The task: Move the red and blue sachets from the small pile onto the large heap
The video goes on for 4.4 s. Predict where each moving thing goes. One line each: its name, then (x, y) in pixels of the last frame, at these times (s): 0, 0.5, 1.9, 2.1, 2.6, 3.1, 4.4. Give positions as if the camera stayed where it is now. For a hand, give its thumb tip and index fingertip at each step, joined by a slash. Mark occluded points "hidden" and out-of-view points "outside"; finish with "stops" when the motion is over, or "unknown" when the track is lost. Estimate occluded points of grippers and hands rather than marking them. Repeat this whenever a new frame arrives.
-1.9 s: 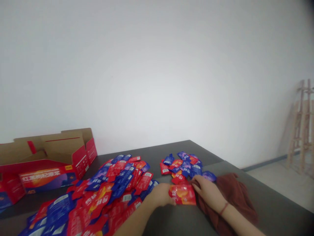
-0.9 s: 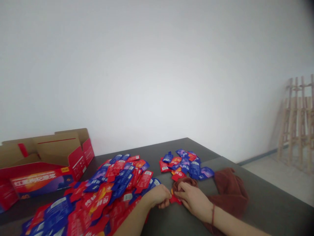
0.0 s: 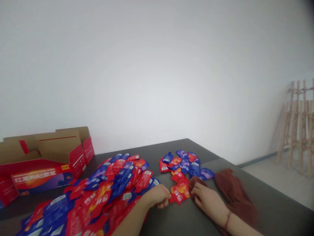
brown cloth: (234, 195) (231, 195) (227, 195) (223, 194) (226, 197) (228, 198) (233, 196)
red sachet: (180, 193) (179, 193) (178, 193) (173, 197) (174, 197) (176, 196) (178, 196)
left hand: (171, 198)/(167, 203) (174, 198)/(167, 203) (172, 199)/(167, 202) (172, 198)/(167, 203) (171, 197)/(167, 202) (174, 198)/(167, 202) (170, 193)/(168, 193)
right hand: (196, 197)/(192, 200) (192, 193)/(189, 196) (183, 187)/(181, 188) (175, 192)/(172, 194) (180, 197)/(174, 195) (183, 198)/(175, 193) (195, 191)/(189, 194)

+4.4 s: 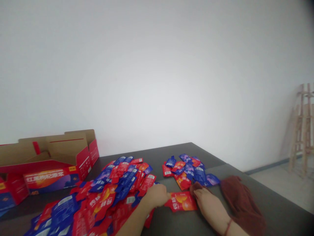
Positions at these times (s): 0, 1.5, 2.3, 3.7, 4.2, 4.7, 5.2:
brown cloth: (240, 205) (240, 206) (240, 205) (236, 200) (242, 202) (242, 203) (243, 205)
red sachet: (182, 201) (185, 207) (186, 209) (186, 206) (192, 200) (191, 203) (117, 172)
left hand: (174, 198)/(172, 198) (173, 213)/(181, 197) (184, 217)/(184, 208) (191, 218)/(183, 206) (171, 185)/(171, 186) (185, 210)/(189, 201) (130, 168)/(135, 161)
right hand: (199, 197)/(194, 200) (199, 202)/(192, 202) (196, 207)/(190, 211) (195, 206)/(186, 206) (205, 192)/(201, 195) (198, 197)/(191, 200) (198, 197)/(192, 200)

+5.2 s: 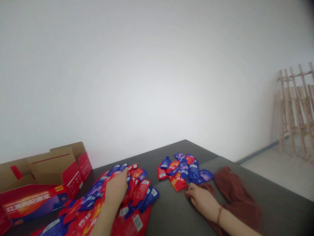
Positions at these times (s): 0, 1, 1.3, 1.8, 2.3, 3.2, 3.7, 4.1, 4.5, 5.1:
brown cloth: (235, 198) (236, 198) (234, 198) (234, 199) (228, 200) (227, 199) (227, 199) (233, 198) (231, 198) (230, 198)
red sachet: (178, 182) (181, 182) (183, 188) (179, 204) (174, 209) (173, 206) (172, 209) (181, 205) (179, 206) (177, 206)
left hand: (121, 178)/(127, 169) (182, 186)/(179, 181) (173, 198)/(177, 194) (167, 212)/(170, 206) (168, 215)/(171, 192) (167, 217)/(169, 187) (167, 217)/(169, 187) (172, 213)/(181, 204) (173, 212)/(180, 207) (169, 215)/(173, 190)
right hand: (193, 196)/(189, 200) (193, 197)/(188, 202) (193, 194)/(188, 199) (189, 196)/(182, 195) (179, 206)/(175, 209) (176, 214)/(177, 218) (176, 210)/(173, 210) (189, 198)/(183, 192) (185, 200)/(180, 200) (185, 208)/(179, 208)

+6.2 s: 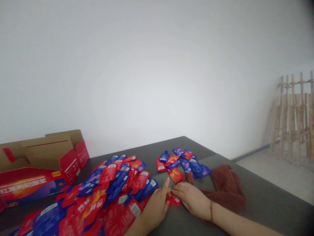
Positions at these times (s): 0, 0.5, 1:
left hand: (167, 203)/(169, 179) (168, 206)/(171, 181) (174, 211)/(173, 183)
right hand: (177, 199)/(169, 196) (184, 196)/(176, 191) (188, 191)/(179, 186)

